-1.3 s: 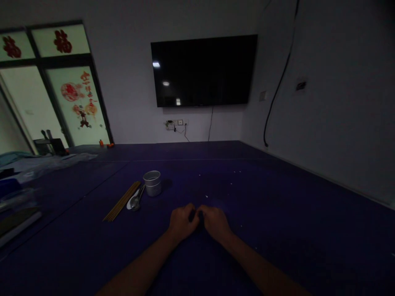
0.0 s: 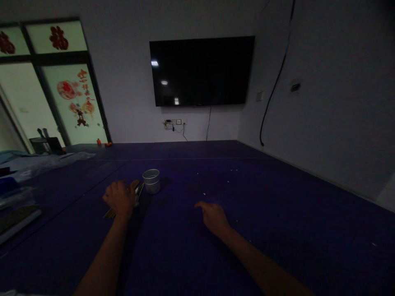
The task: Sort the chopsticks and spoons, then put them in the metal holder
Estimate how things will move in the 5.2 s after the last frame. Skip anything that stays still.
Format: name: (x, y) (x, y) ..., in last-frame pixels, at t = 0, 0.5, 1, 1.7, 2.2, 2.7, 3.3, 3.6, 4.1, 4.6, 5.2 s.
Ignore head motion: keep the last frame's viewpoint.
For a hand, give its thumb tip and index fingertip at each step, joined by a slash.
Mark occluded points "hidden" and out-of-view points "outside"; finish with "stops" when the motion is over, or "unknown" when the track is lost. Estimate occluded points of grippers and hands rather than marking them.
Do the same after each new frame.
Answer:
bundle of wooden chopsticks: (132, 187) (130, 190) (128, 191) (126, 193) (124, 192) (116, 187) (180, 184) (183, 201) (186, 201) (187, 207) (186, 211)
right hand: (204, 210)/(194, 206) (204, 209)/(194, 208) (204, 210)/(194, 210) (203, 211)/(192, 210) (203, 212)/(192, 212) (203, 213)/(192, 212) (198, 206)/(188, 196) (191, 207)/(181, 194) (195, 210)/(182, 195) (193, 210)/(183, 197) (192, 210)/(178, 204)

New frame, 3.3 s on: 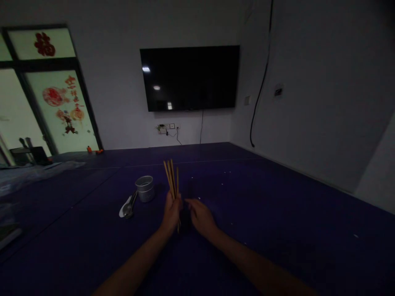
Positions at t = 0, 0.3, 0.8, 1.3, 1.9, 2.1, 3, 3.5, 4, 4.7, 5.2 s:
bundle of wooden chopsticks: (173, 191) (176, 207) (177, 207) (179, 213) (178, 216) (177, 217) (179, 217) stops
left hand: (179, 195)/(177, 191) (184, 204)/(183, 203) (183, 202)/(185, 203) (185, 203)/(189, 207) (180, 206)/(183, 205) (178, 207)/(180, 202) (177, 209)/(179, 208) (180, 209)/(182, 206) stops
right hand: (193, 211)/(182, 202) (186, 213)/(175, 201) (190, 216)/(177, 201) (189, 216)/(177, 203) (187, 216)/(173, 211) (188, 218)/(173, 213) (185, 216)/(174, 212) (185, 214)/(175, 209) stops

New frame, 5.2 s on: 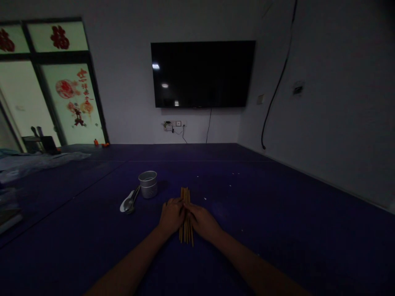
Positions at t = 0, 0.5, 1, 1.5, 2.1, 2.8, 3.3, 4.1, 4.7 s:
left hand: (184, 207)/(186, 204) (187, 210)/(187, 203) (186, 209)/(188, 206) (186, 208)/(187, 205) (185, 208)/(187, 204) (181, 204)/(179, 208) (180, 207)/(180, 209) (179, 207)/(181, 209) (181, 208)/(183, 208)

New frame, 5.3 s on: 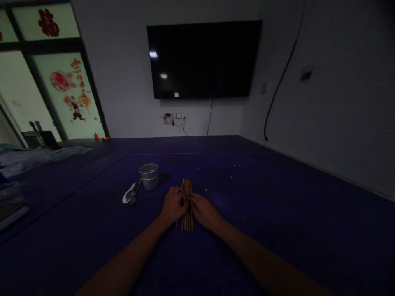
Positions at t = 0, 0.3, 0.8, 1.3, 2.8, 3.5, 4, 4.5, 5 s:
left hand: (185, 202)/(186, 204) (185, 202)/(185, 203) (186, 203)/(185, 203) (188, 203)/(187, 202) (181, 200)/(180, 203) (182, 200)/(183, 204) (184, 201)/(188, 197) stops

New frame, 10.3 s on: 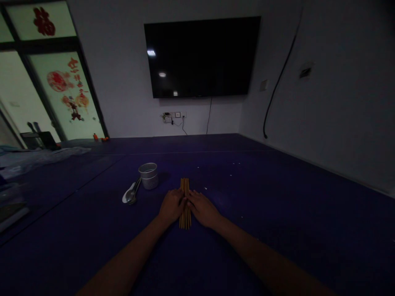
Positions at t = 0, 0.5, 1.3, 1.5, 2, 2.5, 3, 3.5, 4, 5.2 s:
small metal spoon: (131, 192) (131, 192) (131, 192) (131, 191) (131, 188) (130, 189) (118, 173) (194, 181) (203, 184) (198, 199)
left hand: (185, 199)/(187, 194) (185, 198)/(186, 193) (165, 185)/(164, 192) (134, 179)/(132, 181) (133, 189)/(128, 192) (135, 190)/(125, 194) (123, 178)/(124, 183) (188, 195)/(187, 202) (189, 197)/(192, 205) (193, 207)/(194, 200)
right hand: (188, 203)/(184, 194) (188, 204)/(184, 196) (198, 192)/(194, 197) (206, 191)/(203, 195) (204, 196)/(205, 204) (202, 199)/(204, 207) (202, 200)/(203, 208) (191, 193)/(187, 195) (192, 198)/(192, 200) (199, 200)/(196, 203)

